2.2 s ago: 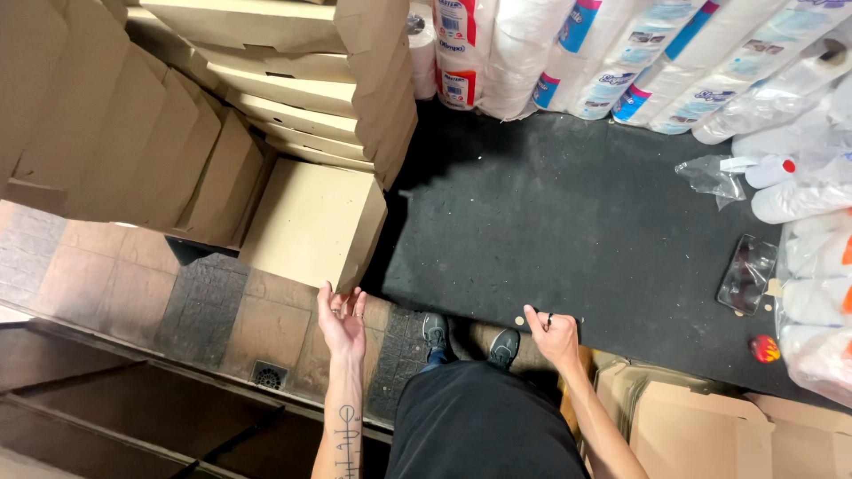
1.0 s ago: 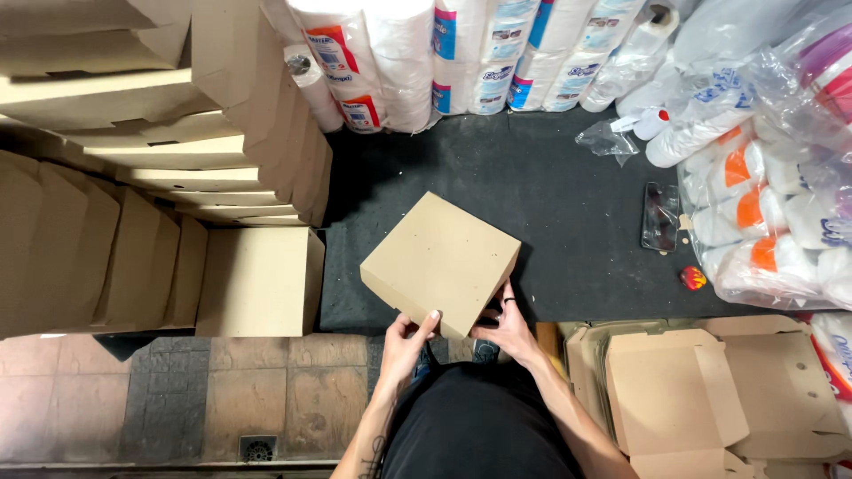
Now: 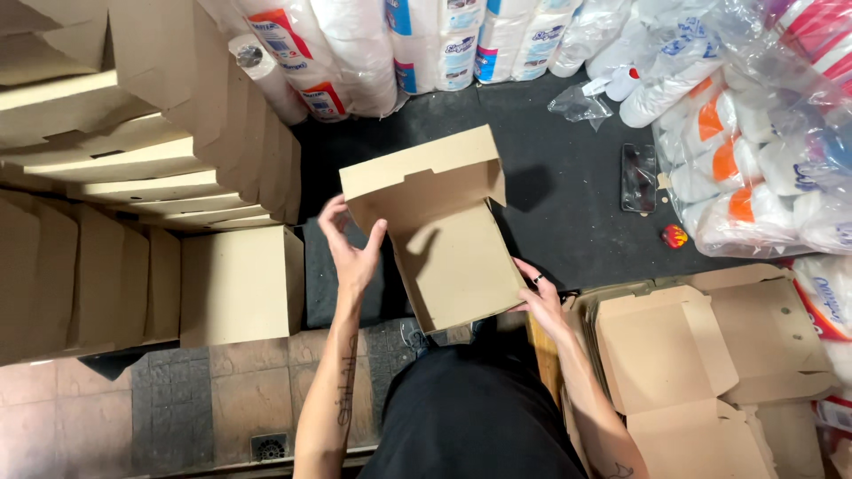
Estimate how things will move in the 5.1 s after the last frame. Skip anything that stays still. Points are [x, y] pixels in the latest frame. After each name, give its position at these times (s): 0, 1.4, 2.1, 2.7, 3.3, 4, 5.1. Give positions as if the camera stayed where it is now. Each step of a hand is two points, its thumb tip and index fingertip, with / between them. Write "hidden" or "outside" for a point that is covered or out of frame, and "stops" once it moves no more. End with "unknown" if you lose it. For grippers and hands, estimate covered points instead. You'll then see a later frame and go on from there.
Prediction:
brown cardboard pizza box: [439, 229] [446, 214] [448, 213] [474, 211] [472, 215] [487, 226] [454, 191]
left hand: [386, 221]/[346, 208] [445, 298]/[442, 271] [438, 282]/[447, 273] [376, 304]/[369, 281] [369, 287]/[382, 279] [364, 262]/[377, 246] [463, 291]/[470, 273]
right hand: [519, 294]/[514, 257] [465, 278]/[477, 279] [485, 268]/[489, 268] [417, 288]/[418, 276] [390, 275]/[397, 278] [443, 326]/[449, 322] [514, 296]/[517, 291]

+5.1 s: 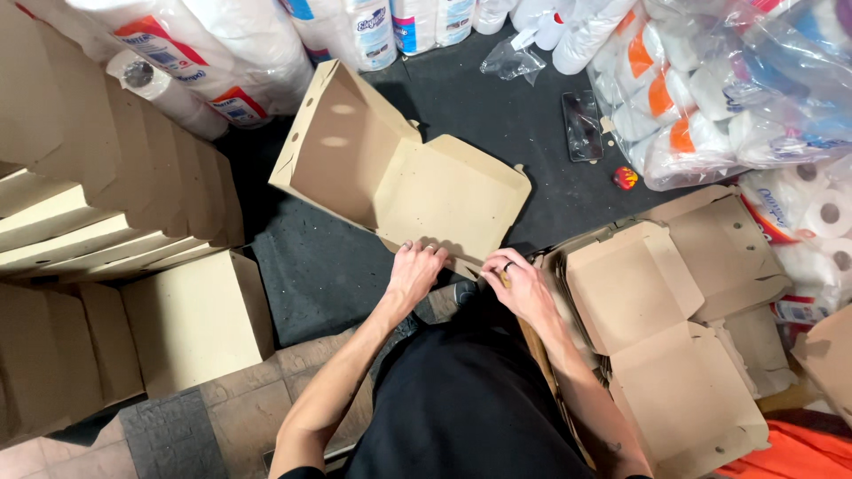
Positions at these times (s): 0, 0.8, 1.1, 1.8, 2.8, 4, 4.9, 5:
brown cardboard pizza box: [402, 180] [380, 194] [391, 202] [390, 197] [405, 212] [353, 152] stops
left hand: [434, 277]/[438, 259] [417, 265]/[425, 249] [366, 273]/[364, 269] [362, 268]/[360, 268] [331, 315]/[346, 314] [415, 268]/[414, 267] [393, 280]/[397, 274] [375, 292]/[379, 287]
right hand: [483, 275]/[485, 271] [518, 240]/[515, 235] [504, 236]/[493, 227] [382, 266]/[386, 264] [487, 239]/[516, 243] [417, 248]/[420, 243] [467, 255]/[462, 250] [461, 257]/[444, 249]

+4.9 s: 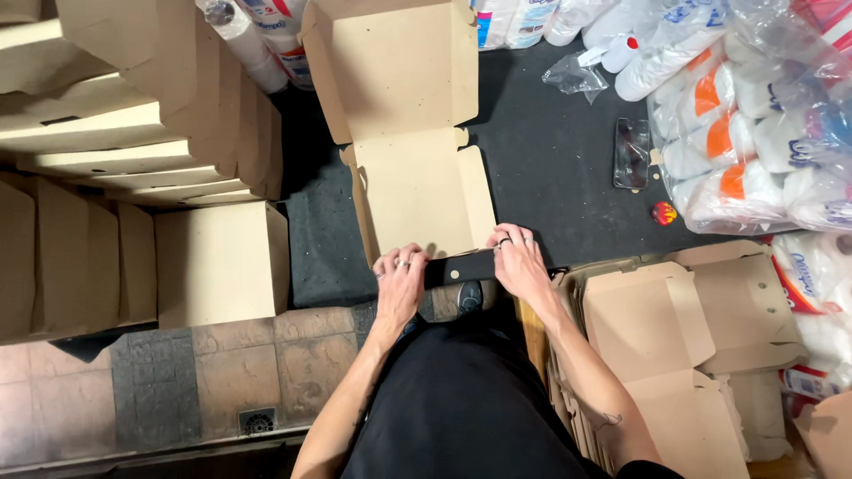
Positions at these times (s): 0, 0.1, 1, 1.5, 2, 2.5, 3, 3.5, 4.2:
brown cardboard pizza box: [406, 136] [406, 134] [402, 136] [409, 144] [455, 190] [610, 292] [676, 403] [671, 369] [671, 369]
left hand: [420, 264]/[425, 258] [400, 272]/[405, 267] [359, 283]/[365, 281] [380, 249]/[371, 239] [500, 296]/[496, 297] [506, 338]/[500, 338] [519, 346]/[516, 347] [513, 340]/[509, 340] [318, 321]/[333, 326]
right hand: [496, 255]/[492, 249] [491, 255]/[477, 244] [405, 266]/[408, 266] [443, 302]/[442, 301] [515, 288]/[493, 294] [661, 419]/[652, 419] outside [639, 463]/[606, 477] [467, 275]/[496, 293]

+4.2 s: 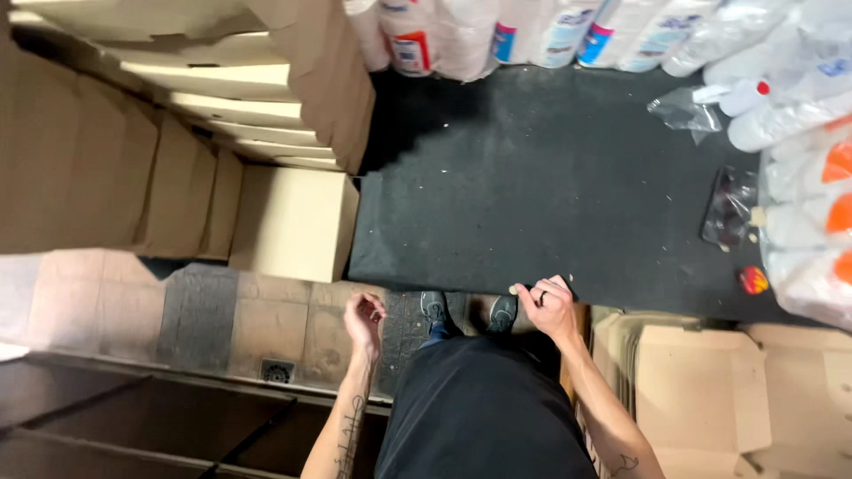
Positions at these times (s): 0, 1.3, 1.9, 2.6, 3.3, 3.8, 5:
brown cardboard pizza box: [293, 224] [457, 254] [486, 216] [500, 190] [520, 202] [520, 204] [550, 199]
left hand: [359, 293]/[371, 301] [487, 347]/[487, 325] [437, 189]/[403, 179] [459, 196]/[445, 196] [500, 294]/[508, 268] [494, 280]/[509, 265] [434, 264]/[430, 236]
right hand: [515, 286]/[540, 312] [491, 293]/[505, 299] [557, 275]/[551, 252] [612, 230]/[603, 236] [522, 276]/[530, 279] [530, 272]/[534, 278] [448, 242]/[456, 245]

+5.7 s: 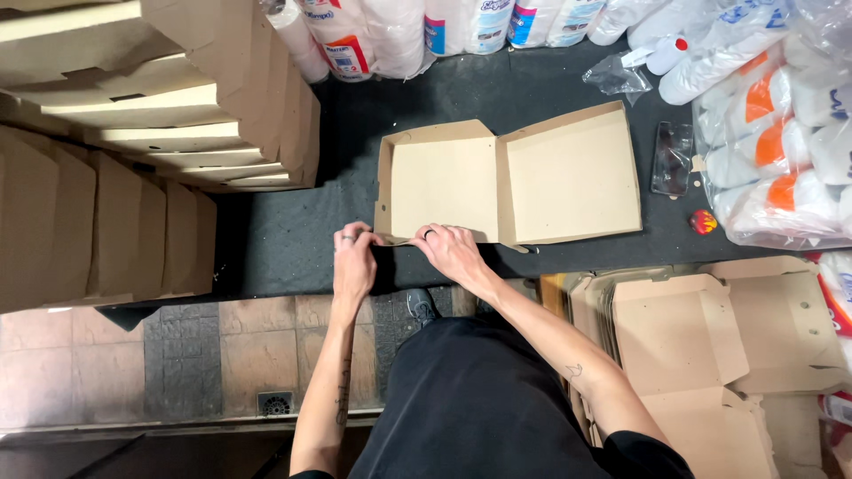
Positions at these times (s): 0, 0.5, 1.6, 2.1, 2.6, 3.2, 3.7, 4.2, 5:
brown cardboard pizza box: [505, 181] [519, 190] [499, 171] [451, 162] [456, 160] [462, 171] [456, 175] [453, 171] [460, 178]
left hand: [365, 249]/[378, 246] [397, 241]/[392, 224] [474, 263]/[471, 256] [499, 246]/[489, 244] [494, 243]/[498, 238] [433, 234]/[444, 231] [429, 234]/[428, 233] [429, 232]/[429, 234] [369, 263]/[374, 262]
right hand: [412, 241]/[424, 243] [471, 278]/[477, 276] [533, 291]/[537, 277] [529, 260]/[531, 256] [554, 252]/[553, 249] [456, 244]/[459, 232] [443, 233]/[448, 232] [443, 236]/[444, 237] [514, 222]/[548, 216]

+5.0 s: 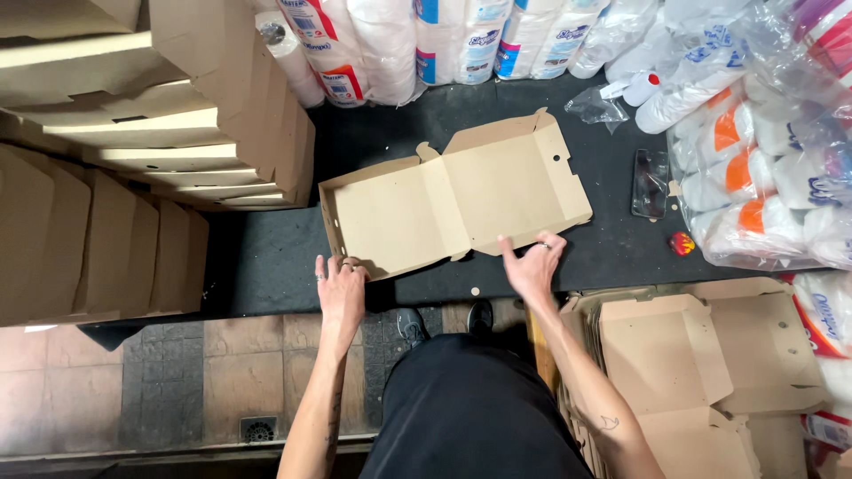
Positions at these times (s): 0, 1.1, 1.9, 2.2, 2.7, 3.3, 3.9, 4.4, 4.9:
brown cardboard pizza box: [450, 200] [416, 150] [417, 148] [419, 149] [419, 152] [435, 222] [555, 269] [678, 415] [684, 425]
left hand: [360, 281]/[365, 280] [463, 265]/[452, 262] [393, 272]/[392, 271] [381, 285]/[387, 269] [363, 284]/[376, 275] [354, 230]/[353, 231] [505, 292]/[499, 295] [569, 368]/[573, 371] [527, 340]/[528, 342]
right hand: [502, 242]/[534, 237] [474, 268]/[472, 261] [490, 265]/[490, 253] [424, 276]/[425, 265] [403, 267]/[410, 271] [543, 319]/[530, 319] [591, 363]/[578, 364] outside outside/[624, 474]

